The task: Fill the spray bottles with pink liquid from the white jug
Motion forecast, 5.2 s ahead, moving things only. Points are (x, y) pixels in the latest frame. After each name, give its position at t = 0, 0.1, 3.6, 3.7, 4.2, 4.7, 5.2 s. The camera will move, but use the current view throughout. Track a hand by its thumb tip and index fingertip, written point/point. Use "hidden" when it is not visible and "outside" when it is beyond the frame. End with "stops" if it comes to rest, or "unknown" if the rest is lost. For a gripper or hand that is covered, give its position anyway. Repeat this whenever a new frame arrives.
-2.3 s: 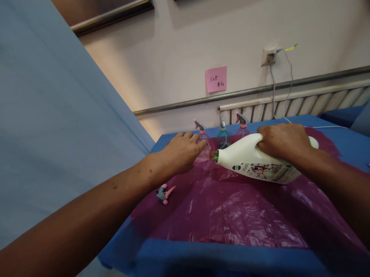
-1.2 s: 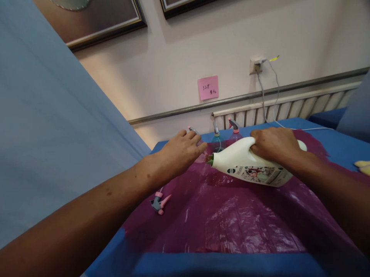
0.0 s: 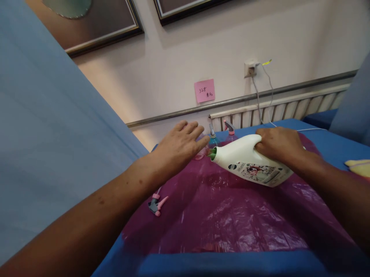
white jug with green spout: (257, 162) (258, 161) (289, 152) stops
pink and grey spray head: (156, 205) (156, 205) (190, 142) (191, 149) (211, 158) (214, 158) (212, 161)
left hand: (193, 145)/(207, 141) (191, 144)/(206, 139) (216, 178)/(206, 163) unknown
right hand: (260, 141)/(260, 141) (262, 141)/(261, 141) (184, 145)/(189, 140) (188, 151)/(193, 148) (207, 166)/(210, 161) (210, 166)/(212, 164) (210, 165)/(214, 162)

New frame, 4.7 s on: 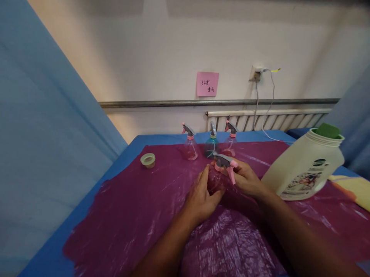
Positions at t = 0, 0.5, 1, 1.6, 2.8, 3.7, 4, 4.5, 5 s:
pink and grey spray head: (224, 163) (219, 165) (215, 161) (223, 163) (217, 159) (224, 164) (218, 163) (219, 163) (216, 160)
left hand: (222, 190)/(210, 164) (220, 191)/(212, 167) (221, 192)/(214, 168) (219, 187)/(213, 162) (218, 184)/(212, 164) (219, 190)/(212, 162) (224, 191)/(221, 170) (223, 192)/(221, 168) (218, 188)/(211, 165)
right hand: (217, 172)/(216, 170) (214, 170)/(216, 167) (211, 170)/(218, 167) (218, 167)/(213, 158) (213, 167)/(211, 162) (216, 172)/(211, 167) (213, 173)/(219, 169) (219, 171)/(214, 168) (214, 170)/(212, 165)

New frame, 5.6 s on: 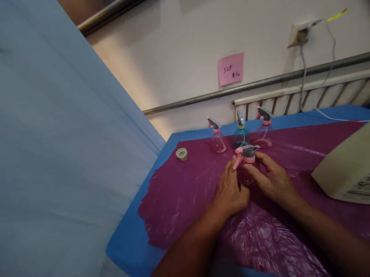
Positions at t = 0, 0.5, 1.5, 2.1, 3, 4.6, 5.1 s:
left hand: (243, 186)/(239, 155) (212, 163)/(204, 146) (170, 181)/(164, 175) (231, 168)/(215, 149) (220, 163)/(216, 143) unknown
right hand: (246, 165)/(246, 153) (244, 165)/(246, 150) (243, 166)/(242, 151) (265, 151)/(254, 143) (290, 144)/(276, 134) outside unknown

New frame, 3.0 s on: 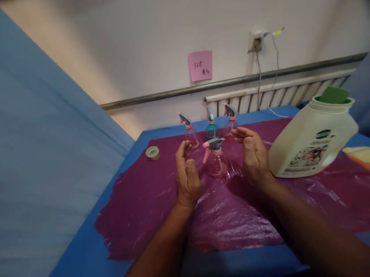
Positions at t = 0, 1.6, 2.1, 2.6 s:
right hand: (247, 138)/(238, 131) outside unknown

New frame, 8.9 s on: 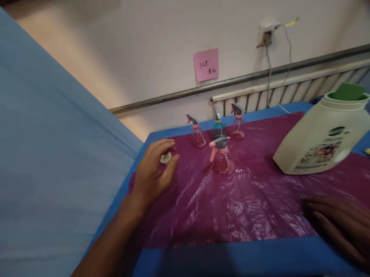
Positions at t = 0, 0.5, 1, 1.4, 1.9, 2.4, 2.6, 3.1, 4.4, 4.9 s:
pink and grey spray head: (220, 144) (220, 144) (220, 144) (220, 144) (220, 144) (223, 141) stops

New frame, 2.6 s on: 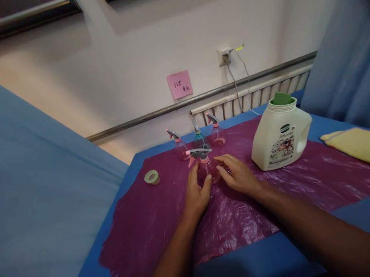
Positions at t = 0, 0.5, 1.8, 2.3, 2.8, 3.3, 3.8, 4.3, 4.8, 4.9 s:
clear pink spray bottle body: (208, 172) (209, 172) (207, 176) (205, 179) (204, 182) stops
left hand: (208, 176)/(199, 162) (206, 179)/(201, 164) (211, 182)/(204, 162) (212, 183)/(202, 163) (200, 185)/(195, 167) (197, 182)/(200, 177) (198, 175)/(205, 198) (199, 177)/(208, 203) stops
right hand: (219, 167)/(212, 161) (218, 171)/(212, 159) (218, 170)/(214, 165) (219, 170)/(214, 165) (218, 172)/(212, 166) (219, 171)/(213, 167) (221, 167)/(235, 183) stops

